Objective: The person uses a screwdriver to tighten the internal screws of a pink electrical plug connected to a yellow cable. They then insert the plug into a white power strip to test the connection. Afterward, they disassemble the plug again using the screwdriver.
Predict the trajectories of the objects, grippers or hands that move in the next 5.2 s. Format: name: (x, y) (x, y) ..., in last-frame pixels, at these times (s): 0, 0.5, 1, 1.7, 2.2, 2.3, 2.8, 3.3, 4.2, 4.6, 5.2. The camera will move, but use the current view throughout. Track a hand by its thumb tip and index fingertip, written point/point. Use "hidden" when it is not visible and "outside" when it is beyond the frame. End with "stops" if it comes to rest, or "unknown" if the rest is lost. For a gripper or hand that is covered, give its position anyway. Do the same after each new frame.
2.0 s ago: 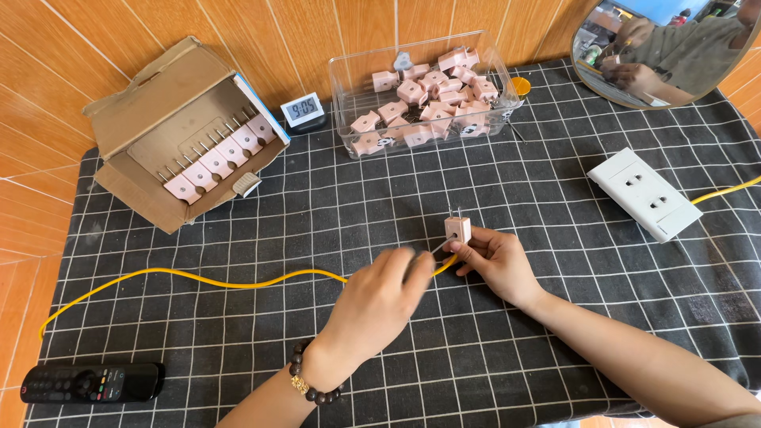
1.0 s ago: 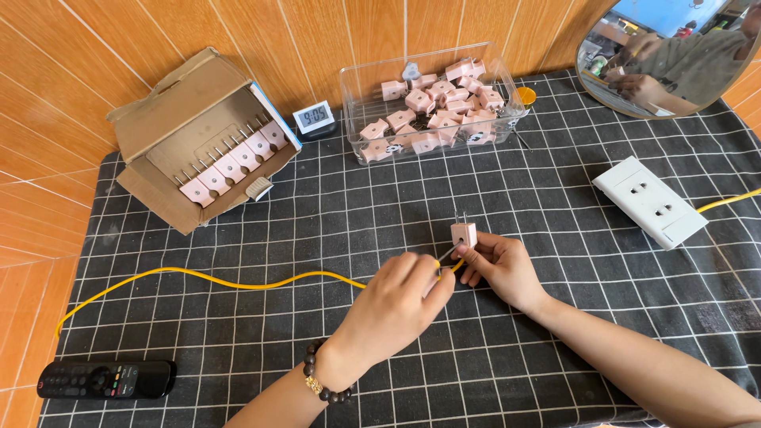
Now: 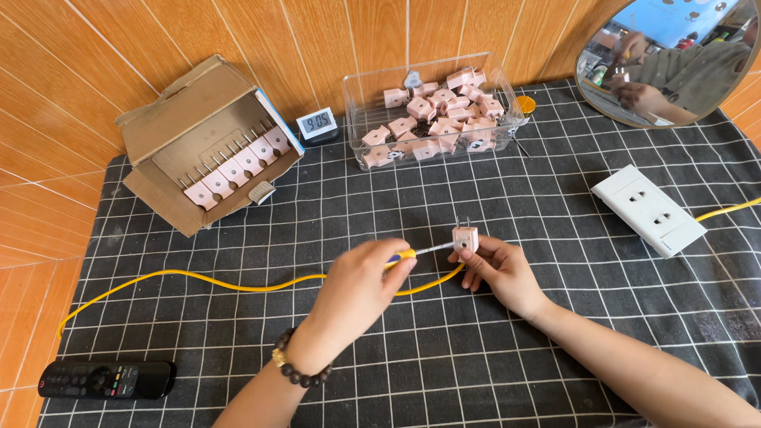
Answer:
pink plug with yellow cable: (465, 240) (469, 239) (469, 240) (467, 236) (464, 237) (465, 240) (485, 244) (463, 280) (448, 267) stops
yellow and blue screwdriver: (411, 253) (421, 264) (421, 268) (421, 265) (376, 225) (360, 225) stops
white power strip: (648, 210) (648, 210) (648, 210) (648, 210) (648, 210) (648, 210) (648, 210) (648, 210) (542, 205) (462, 264) (473, 267)
left hand: (410, 262)/(410, 249) (420, 273)/(423, 258) (422, 273)/(416, 270) (421, 272)/(412, 269) (371, 233)/(370, 223) (356, 235)/(353, 223) (461, 301)/(465, 278) (460, 299)/(466, 276) (450, 283)/(446, 264) (447, 274)/(444, 256) (456, 273)/(445, 255)
right hand: (461, 251)/(455, 238) (465, 249)/(456, 238) (463, 254)/(456, 239) (465, 250)/(461, 240) (457, 250)/(453, 236) (465, 246)/(456, 231) (493, 250)/(471, 232) (471, 283)/(456, 294) (539, 241)/(540, 180) (458, 301)/(454, 236) (469, 302)/(453, 239)

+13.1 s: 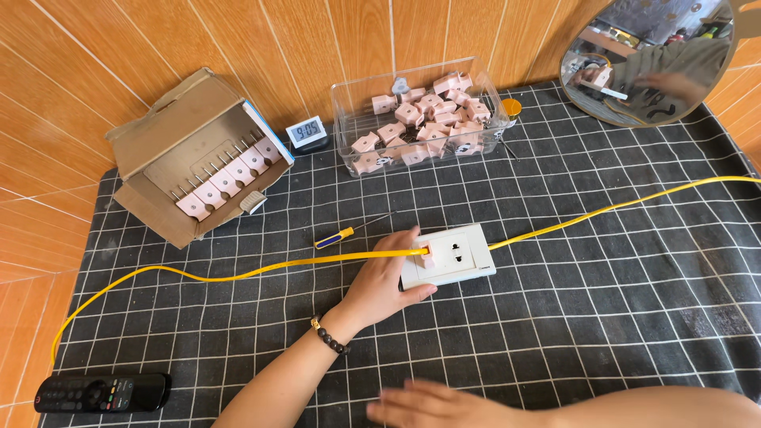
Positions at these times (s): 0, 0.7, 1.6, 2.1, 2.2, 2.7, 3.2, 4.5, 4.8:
right hand: outside/(374, 415) (438, 377)/(459, 371) (455, 294)/(456, 218) (454, 291)/(456, 221) (453, 292)/(456, 221) (455, 294)/(456, 216) (466, 291)/(470, 218) (455, 292)/(461, 223) (454, 291)/(460, 222)

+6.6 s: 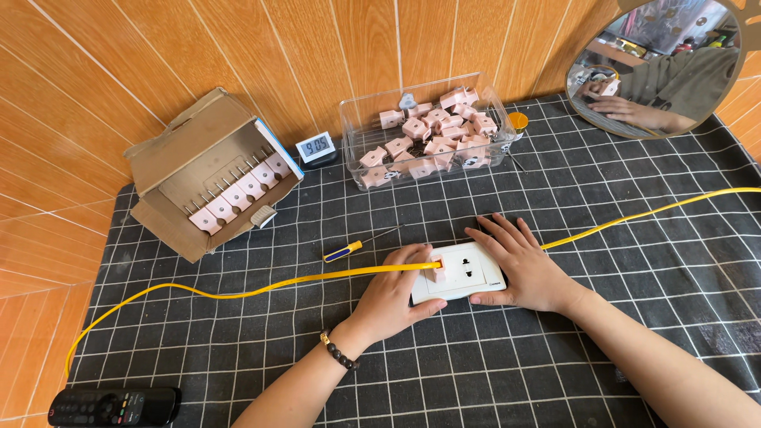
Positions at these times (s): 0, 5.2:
left hand: (442, 302)/(432, 245) outside

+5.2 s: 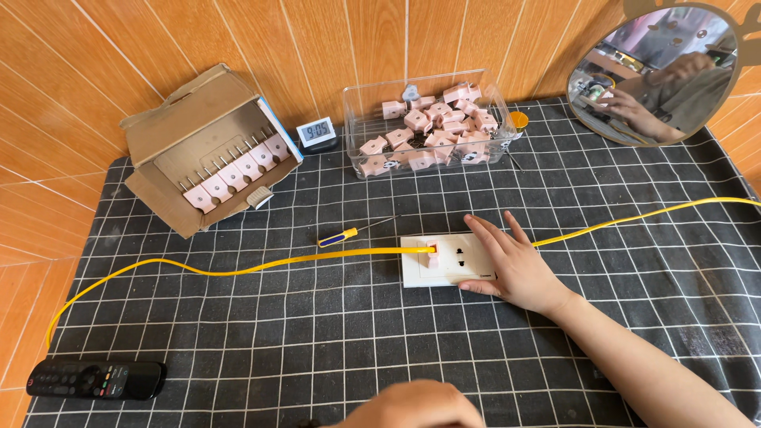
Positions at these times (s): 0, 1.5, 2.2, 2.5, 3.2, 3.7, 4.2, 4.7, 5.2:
left hand: outside (437, 287)/(431, 229) (437, 287)/(432, 227) (439, 288)/(433, 226) (438, 288)/(434, 229) stops
right hand: (460, 290)/(469, 219) (460, 285)/(457, 229) (460, 285)/(459, 225) (459, 284)/(457, 228) stops

